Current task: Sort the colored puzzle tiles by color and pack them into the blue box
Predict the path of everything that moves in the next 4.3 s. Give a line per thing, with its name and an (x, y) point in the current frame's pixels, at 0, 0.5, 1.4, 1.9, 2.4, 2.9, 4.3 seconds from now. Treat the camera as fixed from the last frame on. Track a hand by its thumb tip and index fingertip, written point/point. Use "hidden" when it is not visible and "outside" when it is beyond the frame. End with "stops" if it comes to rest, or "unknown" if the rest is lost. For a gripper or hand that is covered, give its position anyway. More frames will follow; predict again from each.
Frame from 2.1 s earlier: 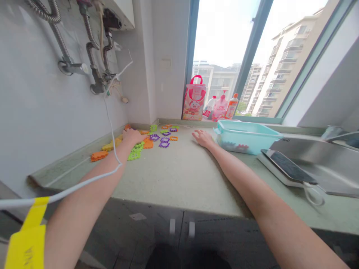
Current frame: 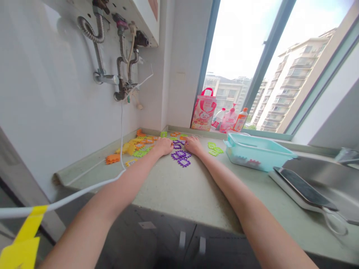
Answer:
stack of purple tiles: hidden hidden hidden hidden hidden (197, 167) (206, 164)
purple tile with white center: hidden hidden (178, 173) (178, 173) (178, 173) (178, 173) (187, 158)
purple tile with white center: hidden hidden (174, 159) (186, 167) (185, 161) (194, 159) hidden
purple tile with white center: hidden hidden (195, 165) (211, 167) (209, 163) hidden hidden
left hand: (173, 146)/(172, 147) (172, 146)/(174, 142) (180, 155)/(177, 154) (192, 168)/(189, 161) (185, 166)/(184, 159) (195, 162)/(191, 157) (189, 163)/(189, 155)
right hand: (186, 144)/(182, 138) (183, 146)/(177, 144) (202, 165)/(193, 162) (215, 173)/(204, 164) (203, 166)/(204, 162) (208, 158)/(202, 158) (209, 167)/(206, 161)

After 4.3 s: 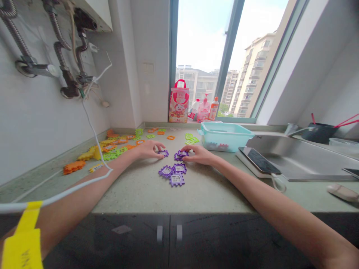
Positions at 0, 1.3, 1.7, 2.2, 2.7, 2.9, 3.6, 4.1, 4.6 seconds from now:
purple tile with white center: (177, 180) (177, 180) (177, 180) (177, 180) (177, 180) (177, 180) (180, 143) hidden hidden
purple tile with white center: (179, 169) (179, 169) (179, 169) (179, 169) (180, 148) (178, 152) hidden hidden hidden
purple tile with white center: (166, 172) (166, 167) (177, 147) hidden hidden hidden hidden hidden hidden
left hand: (164, 158)/(164, 150) (161, 174)/(166, 165) (177, 153)/(174, 144) (174, 147)/(172, 147) (170, 154)/(172, 154) (169, 153)/(172, 153) (170, 152)/(172, 149) (168, 153)/(171, 151) (165, 151)/(169, 149)
right hand: (183, 159)/(181, 153) (182, 161)/(179, 156) (185, 154)/(183, 146) (184, 174)/(180, 171) (182, 153)/(181, 149) (180, 156)/(179, 153) (181, 148)/(176, 141) (178, 161)/(172, 155) (176, 163)/(172, 155)

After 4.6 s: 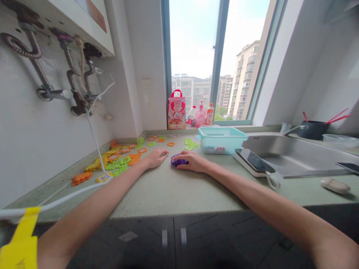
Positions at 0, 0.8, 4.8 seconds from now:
stack of purple tiles: (179, 161) (227, 118) (215, 136)
left hand: (166, 157)/(169, 155) (166, 157)/(169, 155) (104, 176)/(103, 159)
right hand: (177, 168)/(172, 161) (224, 121)/(227, 114) unknown

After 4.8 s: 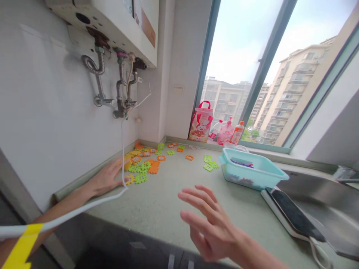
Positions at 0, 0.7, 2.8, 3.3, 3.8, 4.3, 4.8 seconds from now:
pale gray tile: hidden hidden hidden hidden (169, 225) (193, 191) (193, 181)
yellow tile with white center: (129, 179) (145, 176) stops
left hand: (128, 177)/(129, 160) (142, 169)/(142, 162) unknown

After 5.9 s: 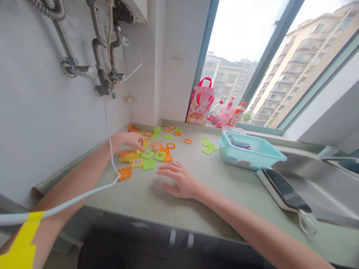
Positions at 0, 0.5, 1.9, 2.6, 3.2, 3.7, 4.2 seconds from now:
solid orange tile: (125, 173) (140, 175) (185, 162) (170, 156) hidden hidden hidden
bunch of orange tiles: hidden hidden (170, 154) (163, 152) (155, 149) (154, 153) (159, 150)
left hand: (143, 153)/(141, 149) (131, 153)/(130, 147) (163, 163)/(165, 158) (141, 145)/(142, 144) (135, 153)/(134, 150) (144, 143)/(144, 142) (142, 141)/(141, 139)
right hand: (163, 187)/(155, 176) (139, 194)/(132, 189) (185, 172)/(179, 171) (167, 163)/(164, 152) (149, 158)/(148, 151) (151, 158)/(148, 153) (155, 152)/(157, 154)

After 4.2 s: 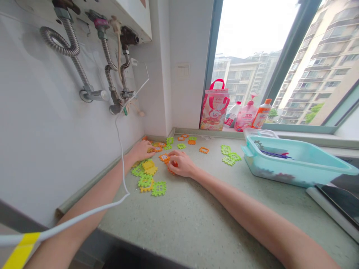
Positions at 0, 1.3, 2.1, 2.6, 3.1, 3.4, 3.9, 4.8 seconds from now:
bunch of orange tiles: (173, 163) (178, 171) (178, 171) (178, 171) (178, 171) (177, 171) (182, 175) (192, 182)
orange tile with white center: (164, 158) (165, 157) (166, 157) (166, 158) (166, 158) (166, 159) (170, 159) (173, 158)
left hand: (155, 153)/(155, 151) (149, 148)/(147, 143) (154, 150)/(154, 142) (155, 148)/(153, 142) (157, 146)/(160, 144) (161, 153)/(165, 147) (160, 154)/(163, 149) (165, 158)/(169, 154)
right hand: (169, 165)/(171, 167) (170, 155)/(169, 152) (170, 158)/(168, 154) (171, 158)/(169, 155) (172, 156)/(169, 153) (170, 159)/(168, 149) (167, 163)/(162, 157) (171, 160)/(168, 159)

